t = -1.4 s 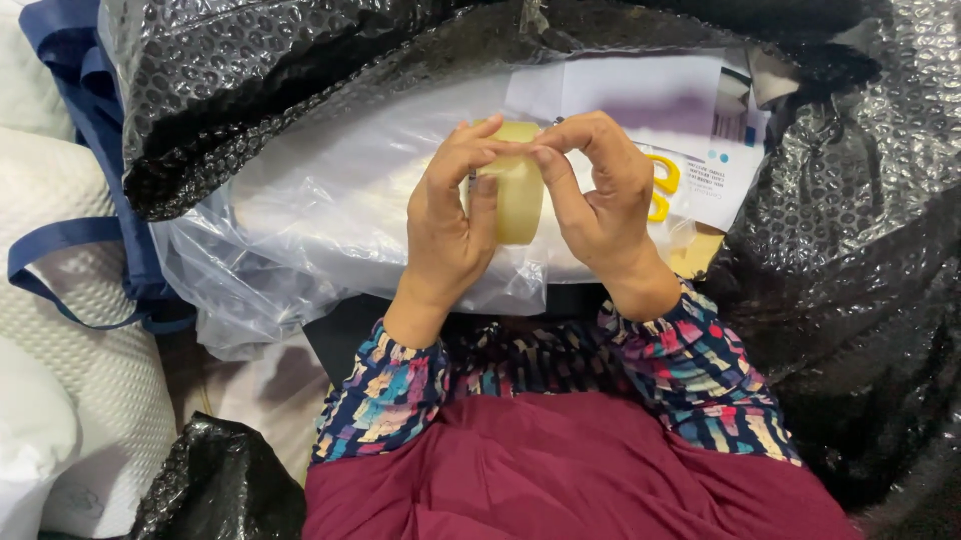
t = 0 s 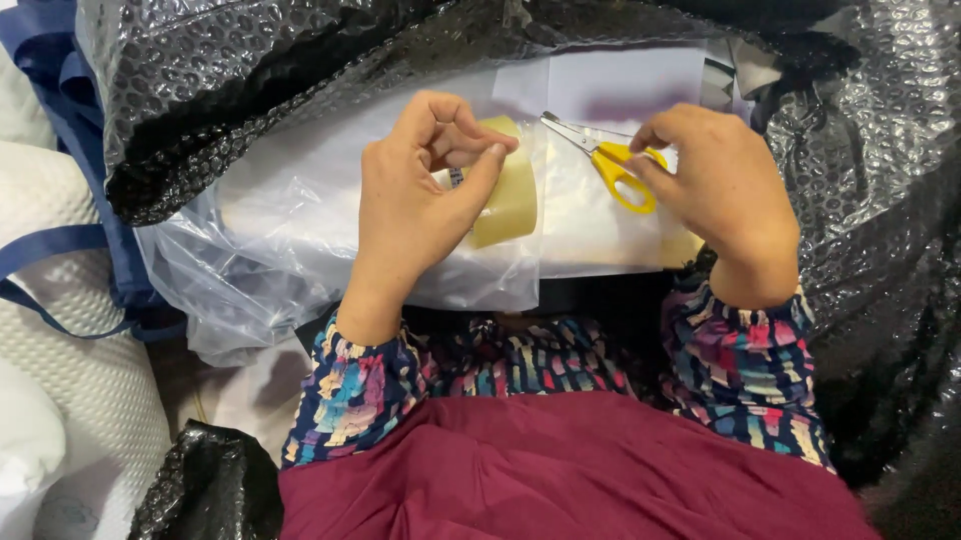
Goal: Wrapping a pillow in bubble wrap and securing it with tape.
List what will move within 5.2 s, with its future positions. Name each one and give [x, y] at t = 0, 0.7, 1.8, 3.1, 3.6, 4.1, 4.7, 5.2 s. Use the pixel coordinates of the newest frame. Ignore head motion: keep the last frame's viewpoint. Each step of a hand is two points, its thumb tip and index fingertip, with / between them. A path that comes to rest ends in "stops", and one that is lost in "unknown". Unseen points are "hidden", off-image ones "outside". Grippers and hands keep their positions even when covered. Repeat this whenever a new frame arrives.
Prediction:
roll of clear tape: [499, 183] [500, 183] [510, 181] [516, 181] stops
yellow-handled scissors: [610, 159] [611, 162] [620, 144] [608, 137] [610, 138] [609, 139] [605, 144] [600, 144]
right hand: [641, 164]/[643, 145] [638, 181]/[640, 151] [671, 174]/[632, 121] [659, 166]/[623, 115] [664, 161]/[630, 121] [664, 159]/[633, 122] [654, 166]/[621, 123] [654, 169]/[621, 115]

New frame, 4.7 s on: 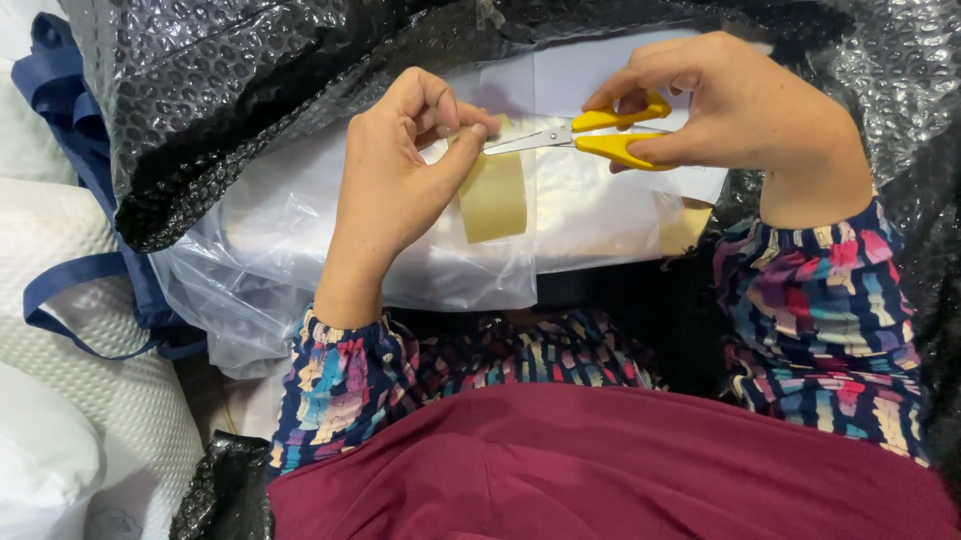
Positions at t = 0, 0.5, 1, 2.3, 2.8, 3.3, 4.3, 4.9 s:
roll of clear tape: [490, 181] [492, 181] [496, 181] [496, 183] [496, 183] [497, 184] [472, 171] [520, 150]
yellow-handled scissors: [583, 135] [577, 135] [560, 135] [552, 137] [542, 140] [535, 141] [578, 123] [610, 121]
strip of clear tape: hidden hidden hidden hidden hidden [483, 127] [431, 102] [420, 104]
left hand: [473, 138]/[448, 137] [476, 138]/[452, 137] [482, 140]/[459, 139] [483, 140]/[457, 142] [485, 140]/[459, 142] [480, 138]/[457, 138] [457, 126]/[428, 93] [434, 107]/[407, 94]
right hand: [635, 154]/[597, 112] [635, 157]/[596, 105] [616, 161]/[580, 110] [609, 166]/[572, 112] [597, 170]/[564, 115] [590, 165]/[556, 123] [607, 155]/[614, 109] [521, 207]/[513, 167]

